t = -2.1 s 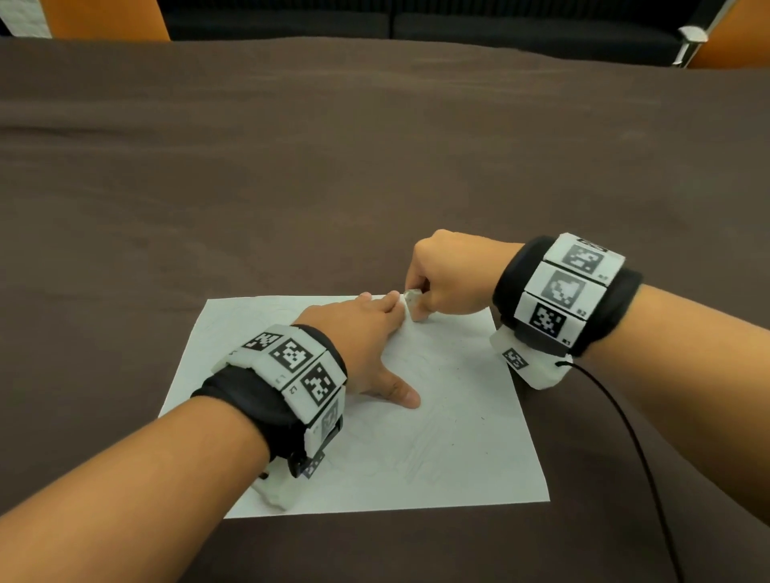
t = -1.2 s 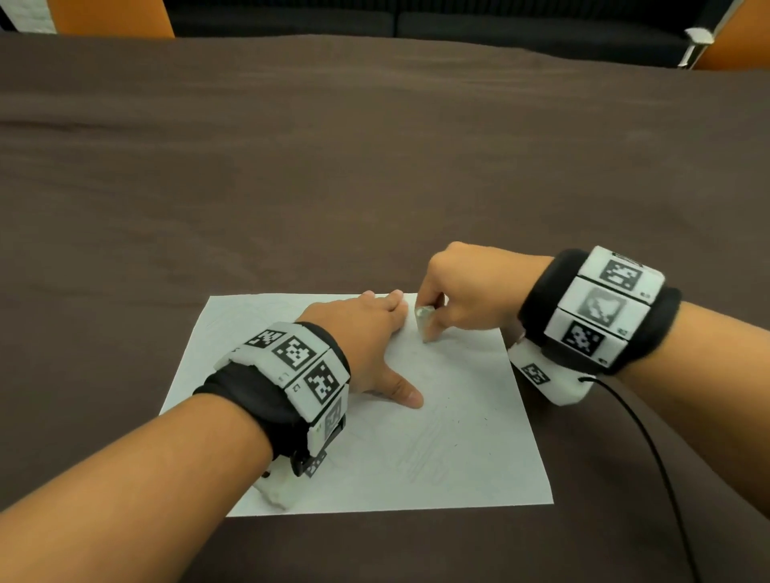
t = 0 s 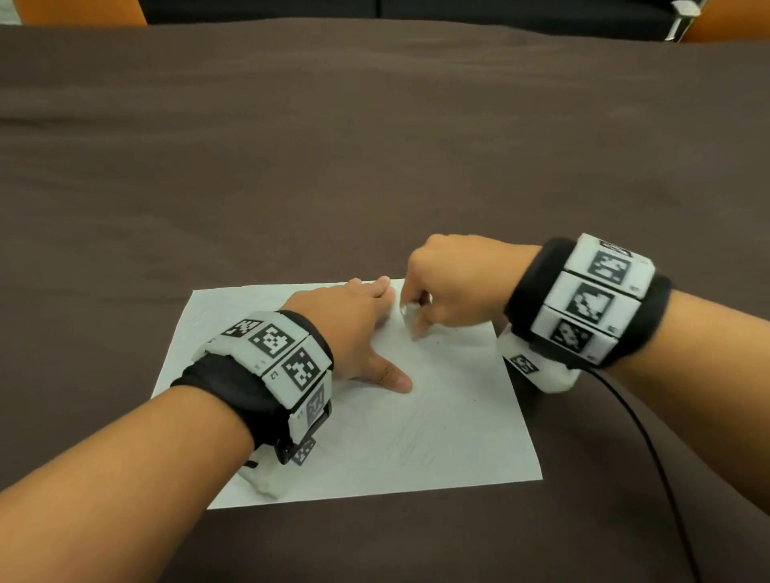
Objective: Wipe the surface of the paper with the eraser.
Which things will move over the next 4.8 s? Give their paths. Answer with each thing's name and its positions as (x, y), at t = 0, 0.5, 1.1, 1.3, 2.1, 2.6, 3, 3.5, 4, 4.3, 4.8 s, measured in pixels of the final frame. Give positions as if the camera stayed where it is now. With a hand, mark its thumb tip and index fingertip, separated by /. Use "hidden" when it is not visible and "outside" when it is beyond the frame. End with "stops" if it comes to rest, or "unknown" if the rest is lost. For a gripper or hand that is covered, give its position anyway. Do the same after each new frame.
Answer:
small white eraser: (409, 314) (420, 343) (427, 367) (421, 331) (427, 344) (426, 338) (433, 388) (439, 432) (439, 443) (430, 368) (441, 427)
right hand: (411, 322)/(413, 327) (421, 344)/(429, 348) (432, 369)/(446, 371) (419, 346)/(418, 346) (429, 349)/(437, 349) (424, 351)/(430, 350) (431, 402)/(441, 402) (435, 442)/(451, 445) (435, 449)/(451, 452) (427, 382)/(438, 379) (440, 438)/(457, 448)

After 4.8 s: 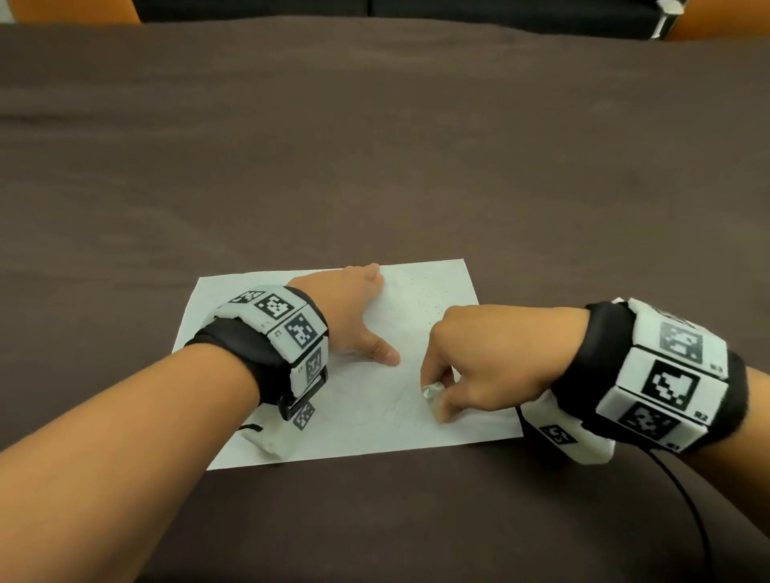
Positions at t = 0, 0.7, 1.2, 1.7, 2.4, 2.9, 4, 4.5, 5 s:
small white eraser: (432, 392) (401, 260) (399, 276) (393, 275) (377, 265) (390, 276) (393, 281) (392, 288) (397, 301)
right hand: (431, 402)/(446, 410) (408, 271)/(407, 278) (404, 277)/(412, 279) (393, 278)/(401, 283) (383, 265)/(396, 274) (391, 280)/(404, 287) (394, 293)/(395, 296) (393, 299)/(394, 303) (395, 306)/(405, 309)

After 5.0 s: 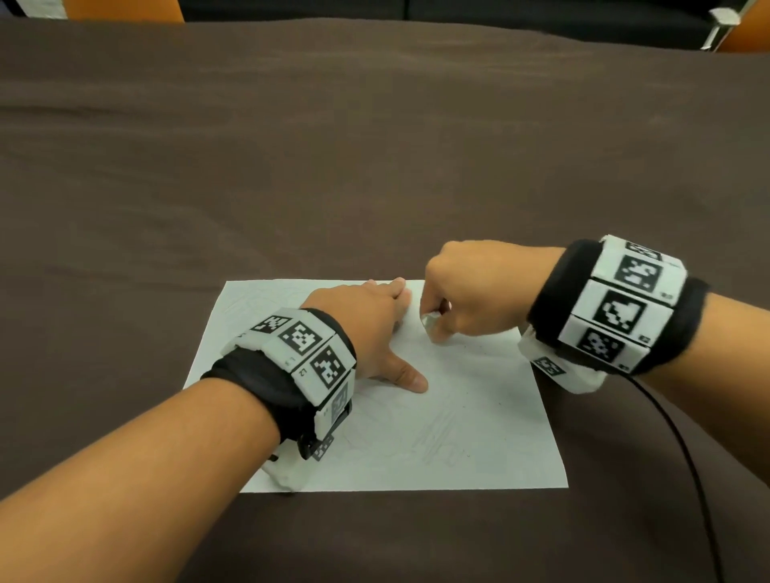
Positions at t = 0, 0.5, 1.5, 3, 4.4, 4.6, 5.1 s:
small white eraser: (431, 320) (425, 292) (439, 336) (452, 403) (443, 297) (423, 272) (416, 276)
right hand: (429, 326)/(439, 328) (428, 301)/(430, 311) (438, 352)/(436, 349) (450, 405)/(469, 405) (444, 314)/(445, 315) (424, 284)/(423, 293) (417, 289)/(417, 296)

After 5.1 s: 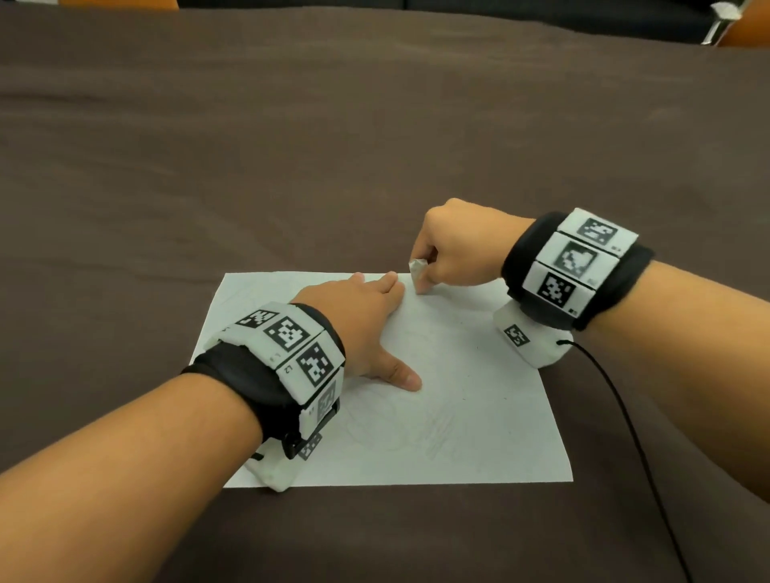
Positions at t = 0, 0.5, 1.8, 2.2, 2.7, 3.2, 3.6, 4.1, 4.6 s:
small white eraser: (417, 268) (422, 286) (418, 261) (429, 307) (422, 292) (418, 278) (426, 304) (438, 339) (434, 348)
right hand: (419, 282)/(419, 289) (425, 292)/(423, 304) (418, 271)/(417, 283) (431, 317)/(432, 322) (428, 295)/(444, 301) (423, 281)/(433, 294) (426, 321)/(425, 319) (439, 349)/(443, 353) (434, 351)/(452, 358)

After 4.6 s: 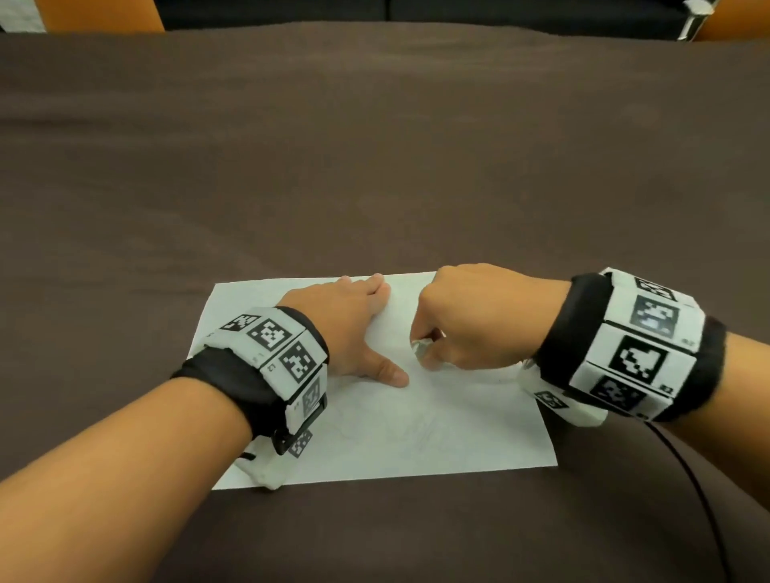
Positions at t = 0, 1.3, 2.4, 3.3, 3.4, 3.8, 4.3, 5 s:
small white eraser: (420, 345) (421, 354) (428, 374) (441, 409) (443, 429) (425, 390) (425, 379) (429, 437)
right hand: (419, 348)/(438, 353) (421, 363)/(424, 370) (426, 386)/(426, 384) (437, 409)/(449, 417) (438, 431)/(451, 439) (422, 393)/(440, 400) (421, 385)/(441, 389) (423, 442)/(435, 444)

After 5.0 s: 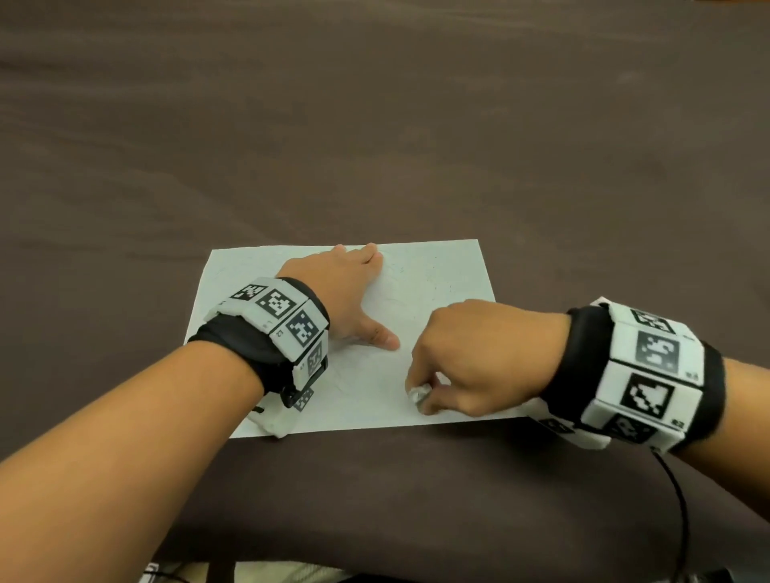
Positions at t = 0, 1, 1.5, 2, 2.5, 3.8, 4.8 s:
small white eraser: (417, 393) (437, 377) (411, 250) (384, 232) (385, 236) (390, 278) (385, 246)
left hand: (400, 345)/(380, 250) (400, 345)/(380, 251) (388, 337)/(364, 250) stops
right hand: (413, 397)/(423, 399) (435, 383)/(443, 385) (411, 256)/(410, 261) (388, 232)/(393, 245) (391, 234)/(398, 245) (397, 280)/(413, 284) (391, 250)/(399, 258)

